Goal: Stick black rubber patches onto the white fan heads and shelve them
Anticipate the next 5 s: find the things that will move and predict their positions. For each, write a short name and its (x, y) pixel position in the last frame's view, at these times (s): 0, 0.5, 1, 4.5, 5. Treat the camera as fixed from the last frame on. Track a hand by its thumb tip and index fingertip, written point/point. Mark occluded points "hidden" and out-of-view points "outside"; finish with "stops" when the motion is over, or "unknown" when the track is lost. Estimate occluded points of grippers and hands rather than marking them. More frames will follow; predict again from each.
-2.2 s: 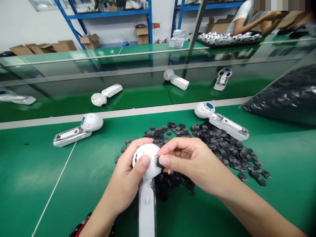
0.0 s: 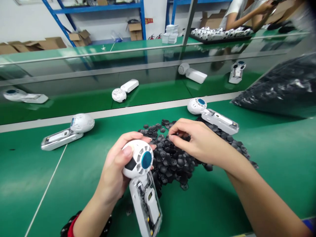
white handheld fan with round head: (143, 184) (146, 181) (149, 178) hidden hidden

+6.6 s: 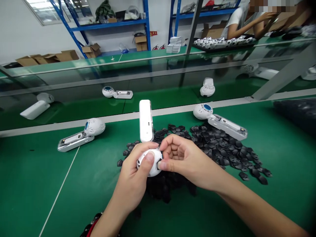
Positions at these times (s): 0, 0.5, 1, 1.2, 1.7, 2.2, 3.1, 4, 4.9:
white handheld fan with round head: (148, 140) (146, 141) (147, 139) (141, 135) (125, 127) (150, 131) (126, 133) (121, 133) (132, 141)
black pentagonal rubber patch: (159, 165) (152, 176) hidden hidden hidden hidden hidden hidden hidden
left hand: (154, 151)/(159, 148) (162, 170)/(152, 159) (162, 170)/(148, 147) (149, 169)/(116, 124) (155, 156)/(143, 137) (167, 163)/(157, 142) unknown
right hand: (152, 169)/(160, 153) (165, 212)/(147, 130) (155, 204)/(145, 140) (170, 137)/(169, 137) (166, 137)/(166, 144) (160, 155)/(159, 148) (150, 193)/(145, 144) (163, 154)/(165, 144) (157, 154)/(156, 154)

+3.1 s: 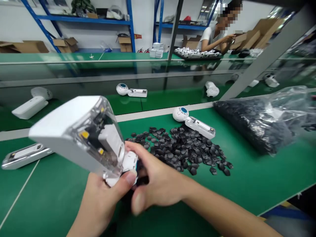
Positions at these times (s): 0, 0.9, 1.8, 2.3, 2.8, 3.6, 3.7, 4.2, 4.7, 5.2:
white handheld fan with round head: (94, 142) (87, 143) (102, 151) (114, 146) (122, 144) (111, 151) (110, 153) (96, 153) (105, 150) (87, 158)
right hand: (114, 210)/(119, 152) (143, 159)/(145, 149) (129, 162)/(130, 161) (116, 185)/(127, 155) (113, 188)/(129, 156) (132, 161)/(124, 166) (130, 165)/(122, 167) (116, 197)/(114, 154) (120, 189)/(116, 160) (113, 200)/(117, 164)

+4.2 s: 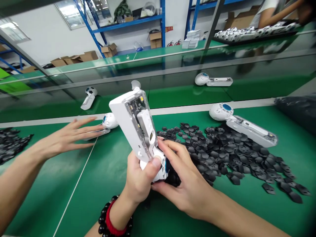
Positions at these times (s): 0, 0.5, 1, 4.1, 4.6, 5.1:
white handheld fan with round head: (142, 137) (147, 136) (138, 139) (238, 76) stops
white handheld fan with round head: (135, 86) (135, 86) (135, 86) hidden (157, 175) (150, 175)
right hand: (155, 177)/(156, 140) (157, 172)/(156, 146) (154, 179)/(161, 149) unknown

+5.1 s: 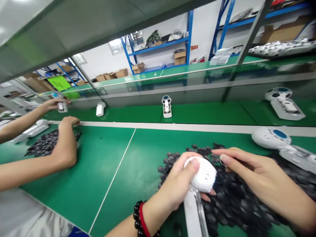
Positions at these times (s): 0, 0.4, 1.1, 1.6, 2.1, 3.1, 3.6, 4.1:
white handheld fan with round head: (198, 196) (201, 200) (207, 205) (205, 203) (208, 205) (197, 200) (196, 200) (198, 202)
black pentagonal rubber patch: (217, 157) (220, 174) (224, 196) (219, 192) (205, 181) (183, 165) (192, 172) (197, 178)
left hand: (200, 157)/(201, 159) (198, 152)/(199, 152) (262, 227)/(224, 174) (237, 202)/(216, 171) (231, 196)/(215, 171) (189, 150)/(190, 152) (190, 155)/(193, 156) (196, 160)/(200, 160)
right hand: (218, 157)/(213, 158) (219, 167)/(212, 164) (220, 201)/(227, 185) (211, 197)/(203, 148) (198, 195)/(189, 166) (205, 175)/(203, 170) (209, 168)/(211, 172) unknown

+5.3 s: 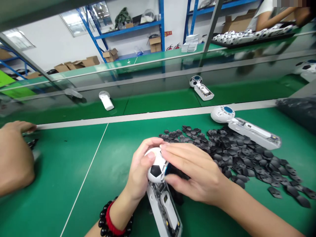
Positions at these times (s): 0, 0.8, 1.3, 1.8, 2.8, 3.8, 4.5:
white handheld fan with round head: (161, 188) (157, 196) (160, 149) (186, 86) stops
white handheld fan with round head: (106, 100) (106, 100) (106, 100) (121, 95) hidden (173, 189) hidden
black pentagonal rubber patch: (155, 171) (150, 181) hidden hidden hidden hidden hidden
black pentagonal rubber patch: hidden hidden hidden hidden (185, 130) (168, 158) (163, 164)
left hand: (154, 152)/(162, 143) (152, 162)/(168, 155) (135, 118)/(140, 119) (131, 96)/(126, 95) (164, 147)/(184, 156) (168, 146)/(170, 143) (161, 148)/(166, 143)
right hand: (167, 174)/(160, 156) (162, 182)/(153, 164) (161, 165)/(153, 133) (170, 133)/(169, 124) (187, 130)/(182, 135) (185, 139)/(176, 134) (172, 163)/(169, 150)

